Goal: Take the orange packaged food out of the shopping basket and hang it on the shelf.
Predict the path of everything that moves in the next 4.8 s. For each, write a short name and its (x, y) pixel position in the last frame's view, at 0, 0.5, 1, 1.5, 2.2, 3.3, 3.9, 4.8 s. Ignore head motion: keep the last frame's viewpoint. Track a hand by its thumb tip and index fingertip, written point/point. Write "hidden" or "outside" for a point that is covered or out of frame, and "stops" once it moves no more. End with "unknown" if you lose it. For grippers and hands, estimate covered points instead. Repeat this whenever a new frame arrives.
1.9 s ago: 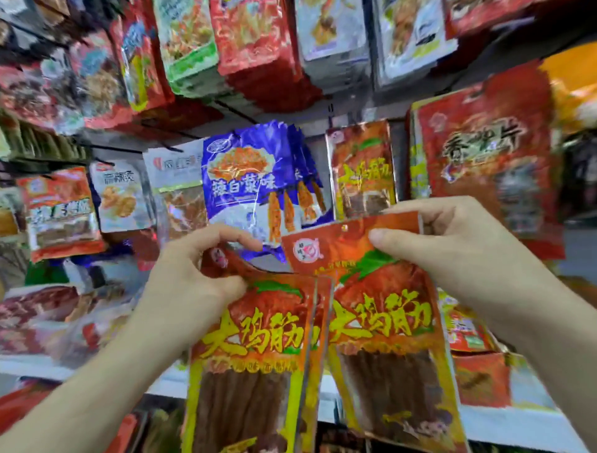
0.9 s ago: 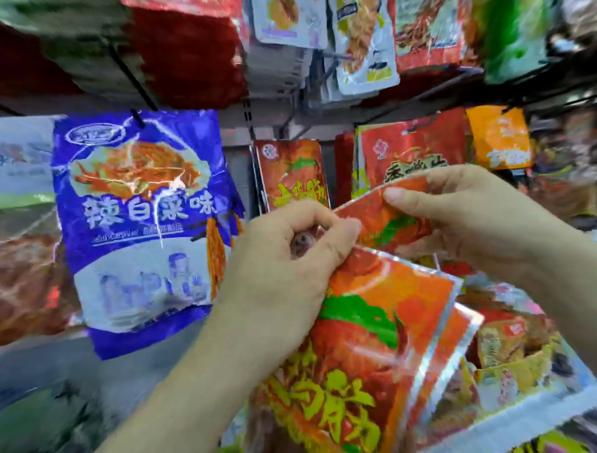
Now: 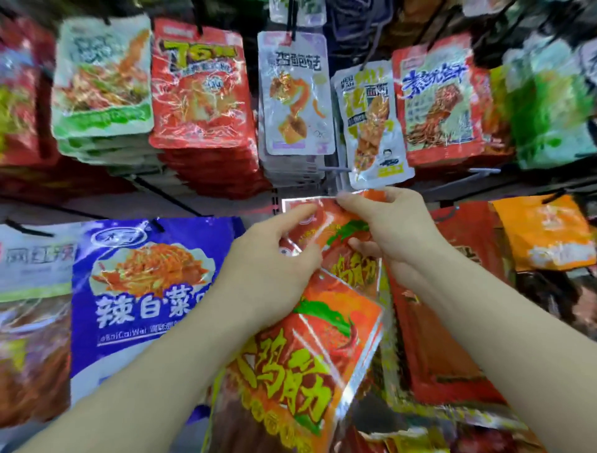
orange snack packet: (347, 262) (343, 282) (348, 293) (350, 298) (334, 298) (319, 238) hidden hidden
orange snack packet: (359, 374) (341, 376) (335, 390) hidden hidden (361, 332) (356, 324) (352, 330)
orange snack packet: (285, 388) (274, 376) (273, 377) (284, 371) (296, 363) (301, 379) (246, 364) (273, 342)
left hand: (319, 244)/(323, 200) (333, 254)/(336, 202) (339, 266)/(334, 205) (328, 265)/(327, 209) (321, 277)/(302, 228) (268, 265)/(296, 237) (323, 222)/(315, 223) (316, 212)/(329, 206)
right hand: (334, 190)/(341, 194) (321, 194)/(329, 198) (324, 201)/(328, 205) (356, 219)/(359, 182) (323, 255)/(309, 233) (344, 278)/(330, 284) (334, 204)/(346, 212) (328, 190)/(341, 202)

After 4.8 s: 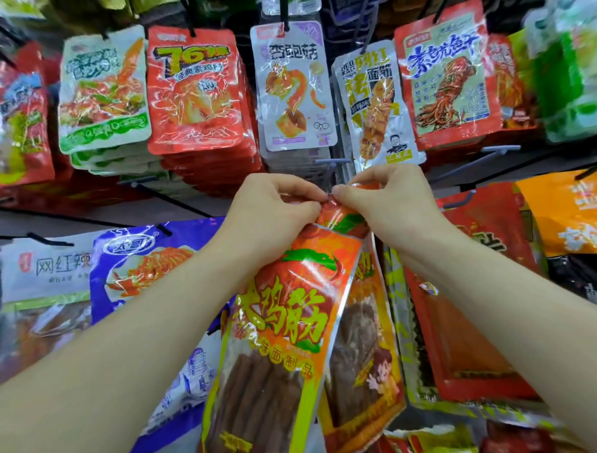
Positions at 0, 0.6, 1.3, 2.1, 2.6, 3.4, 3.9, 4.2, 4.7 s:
orange snack packet: (362, 327) (361, 322) (366, 320) (350, 316) (330, 230) hidden hidden hidden hidden
orange snack packet: (280, 341) (279, 352) (292, 364) (290, 375) (318, 381) (350, 337) (347, 318) (350, 323) (345, 321)
left hand: (318, 206)/(331, 199) (313, 220)/(330, 205) (313, 245)/(315, 221) (316, 243)/(307, 226) (307, 234)/(302, 242) (327, 217)/(333, 218) (329, 202)/(329, 199) (326, 202)/(327, 205) (314, 240)/(294, 212)
right hand: (330, 183)/(343, 194) (344, 219)/(349, 204) (350, 241)/(332, 216) (348, 260)/(339, 242) (340, 290)/(318, 285) (358, 241)/(364, 185) (354, 224)/(343, 196) (353, 221)/(343, 196) (347, 242)/(341, 203)

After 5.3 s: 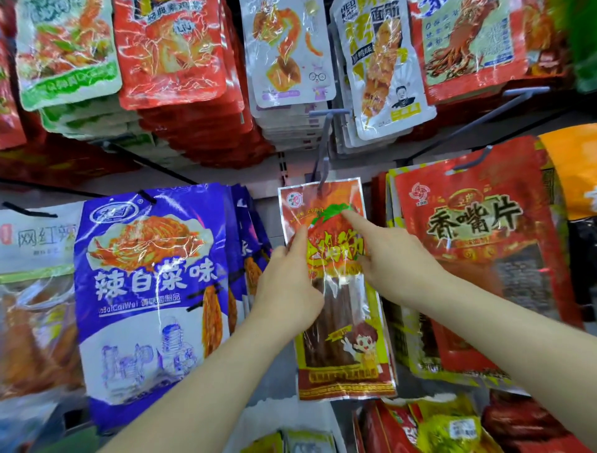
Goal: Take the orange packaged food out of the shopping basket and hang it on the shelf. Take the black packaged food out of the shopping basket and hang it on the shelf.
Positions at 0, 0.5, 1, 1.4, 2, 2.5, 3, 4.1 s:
orange snack packet: (336, 290) (343, 290) (348, 297) (348, 297) hidden hidden hidden hidden
left hand: (313, 285)/(305, 212) (336, 328)/(301, 248) (322, 355)/(322, 291) outside unknown
right hand: (365, 252)/(340, 198) (360, 286)/(361, 237) (394, 322)/(373, 293) outside unknown

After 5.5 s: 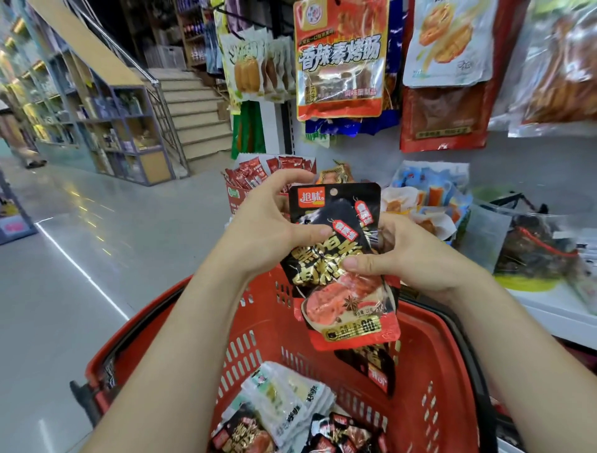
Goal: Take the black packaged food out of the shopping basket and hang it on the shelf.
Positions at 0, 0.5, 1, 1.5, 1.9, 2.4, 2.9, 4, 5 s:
black and red snack packet: (371, 360) (392, 245) (378, 193) (312, 206) (301, 209) (331, 261) (335, 257) outside hidden
black and red snack packet: (340, 266) (293, 272) (300, 300) (291, 272) (307, 269) (303, 298) (287, 283) outside hidden
black and red snack packet: hidden (252, 290) (247, 305) (267, 291) (282, 279) (280, 293) (277, 301) hidden hidden
left hand: (331, 233)/(320, 183) (282, 224)/(274, 235) (304, 246)/(296, 237) (254, 197)/(263, 196) (266, 193)/(284, 154) (280, 214)/(294, 209) (302, 194)/(296, 181) (260, 3)/outside unknown
right hand: (343, 266)/(330, 232) (395, 214)/(397, 202) (419, 168)/(419, 171) (336, 256)/(337, 242) (329, 272)/(295, 214) (343, 230)/(332, 192) (339, 241)/(336, 210) outside unknown

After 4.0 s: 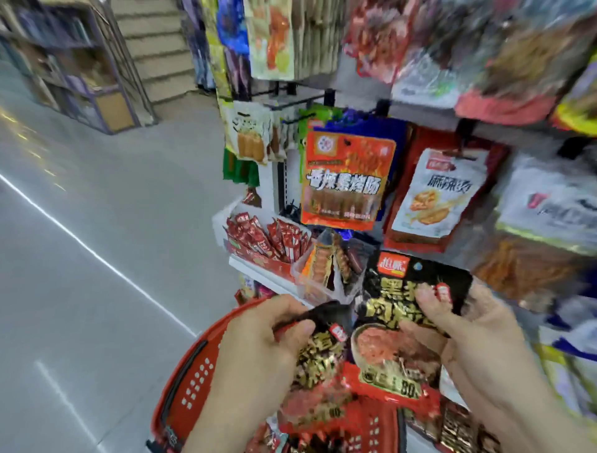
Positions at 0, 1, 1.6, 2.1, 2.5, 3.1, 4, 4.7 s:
black and red snack packet: (406, 329) hidden hidden hidden outside outside outside (336, 21)
black and red snack packet: (317, 369) hidden hidden outside outside outside (256, 3) (294, 31)
black and red snack packet: hidden hidden hidden outside outside outside (210, 21) (237, 58)

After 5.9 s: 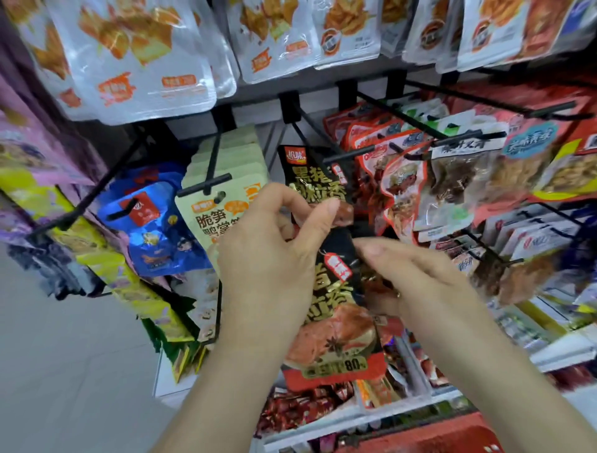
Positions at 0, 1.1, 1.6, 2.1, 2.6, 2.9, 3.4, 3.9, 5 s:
black and red snack packet: (371, 285) (392, 289) (397, 292) (384, 286) (386, 233) (362, 229) (365, 240) (340, 247) (332, 233)
black and red snack packet: (331, 313) (343, 235) (347, 241) (345, 229) (324, 212) (320, 198) (308, 172) stops
left hand: (337, 191)/(315, 221) (324, 173)/(332, 165) (342, 171)/(354, 156) (334, 173)/(318, 171) (291, 203)/(310, 170) (297, 183)/(323, 133) (354, 242)/(337, 204) (323, 249)/(339, 185) (317, 172)/(326, 158)
right hand: (343, 250)/(339, 277) (356, 197)/(357, 237) (362, 197)/(363, 241) (361, 214)/(352, 231) (397, 243)/(375, 219) (364, 221)/(348, 175) (395, 222)/(379, 208) (362, 201)/(356, 173) (385, 196)/(370, 164)

